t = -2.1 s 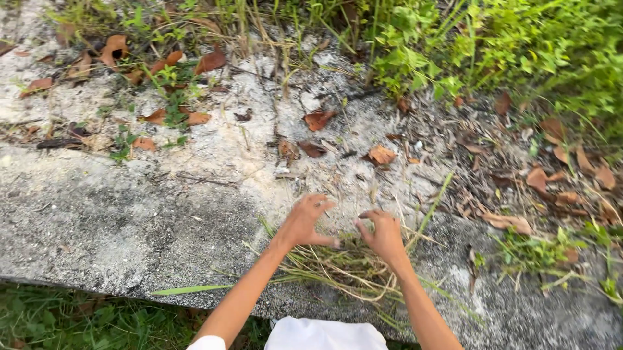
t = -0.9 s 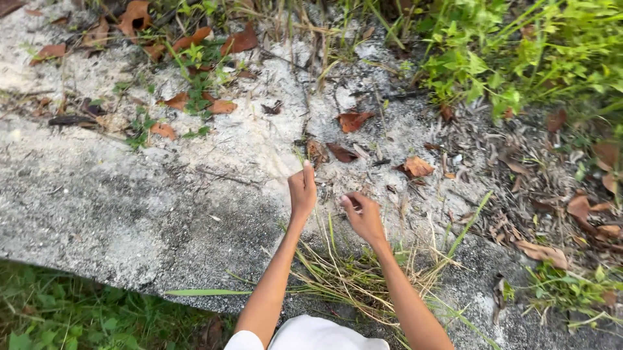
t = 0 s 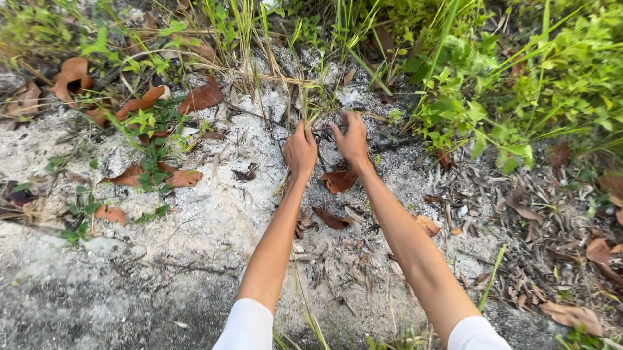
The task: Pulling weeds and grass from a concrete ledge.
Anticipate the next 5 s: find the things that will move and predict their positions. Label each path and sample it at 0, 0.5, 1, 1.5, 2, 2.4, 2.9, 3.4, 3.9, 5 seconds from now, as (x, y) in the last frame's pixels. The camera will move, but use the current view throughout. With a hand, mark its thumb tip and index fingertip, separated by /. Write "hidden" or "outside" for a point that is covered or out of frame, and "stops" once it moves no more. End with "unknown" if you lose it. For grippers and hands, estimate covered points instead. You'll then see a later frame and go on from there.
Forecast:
bunch of grass and weeds with roots: (308, 102) (308, 102) (286, 138) (300, 128) (273, 154) (384, 243) outside (407, 285) (384, 230) (391, 231)
thin grass tuft: (341, 102) (328, 96) (351, 156) (382, 188) (423, 221) outside outside hidden hidden hidden
left hand: (307, 126)/(307, 124) (289, 152)/(298, 171) (299, 153)/(289, 155) (307, 138)/(306, 140) (267, 168)/(267, 189) (357, 219)/(360, 251) (521, 326)/(526, 328) (374, 260)/(380, 267) (353, 229)/(369, 239) (373, 235)/(382, 244)
right hand: (331, 124)/(339, 119) (328, 109)/(330, 119) (353, 167)/(345, 177) (385, 202)/(376, 214) (419, 231)/(420, 220) outside outside/(620, 339) (440, 208)/(426, 215) (423, 140)/(422, 140) (467, 234)/(456, 233)

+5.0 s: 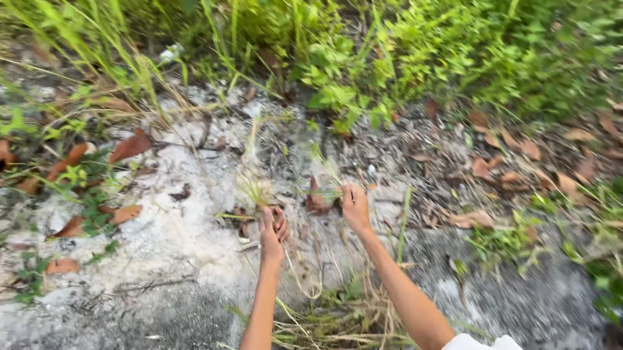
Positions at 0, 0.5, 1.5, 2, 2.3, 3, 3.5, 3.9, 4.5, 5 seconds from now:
bunch of grass and weeds with roots: (259, 197) (308, 195) (214, 206) (261, 193) (288, 198) (249, 192) (273, 198) (272, 199) (251, 198) (234, 207)
small green weed sprig: hidden hidden hidden hidden hidden (308, 152) (308, 152) (308, 152) (308, 152) (278, 216)
left hand: (268, 212)/(282, 218) (323, 212)/(319, 202) (230, 208)/(243, 214) (271, 206)/(282, 213) (308, 205)/(302, 192) (262, 199)/(269, 211) (277, 209)/(292, 214) (285, 207)/(289, 211) (265, 203)/(275, 209) (250, 210)/(259, 215)
right hand: (348, 186)/(344, 190) (334, 238)/(325, 224) (282, 122)/(279, 128) (323, 199)/(316, 200) (301, 212)/(304, 204) (310, 130)/(307, 138) (328, 201)/(323, 209) (302, 204)/(296, 202) (308, 156)/(306, 154) (285, 222)/(286, 226)

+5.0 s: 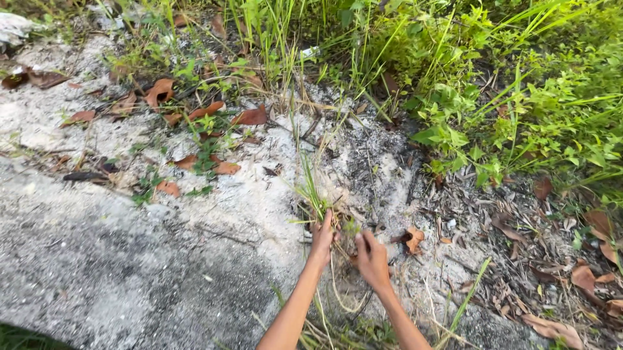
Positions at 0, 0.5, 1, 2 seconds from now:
bunch of grass and weeds with roots: (317, 202) (311, 202) (365, 275) outside
small green weed sprig: (351, 227) (334, 205) hidden hidden
left hand: (329, 211)/(334, 218) (323, 215)/(332, 217) (352, 287)/(361, 296) outside
right hand: (357, 236)/(355, 239) (336, 221)/(341, 208) (402, 324)/(406, 315) outside

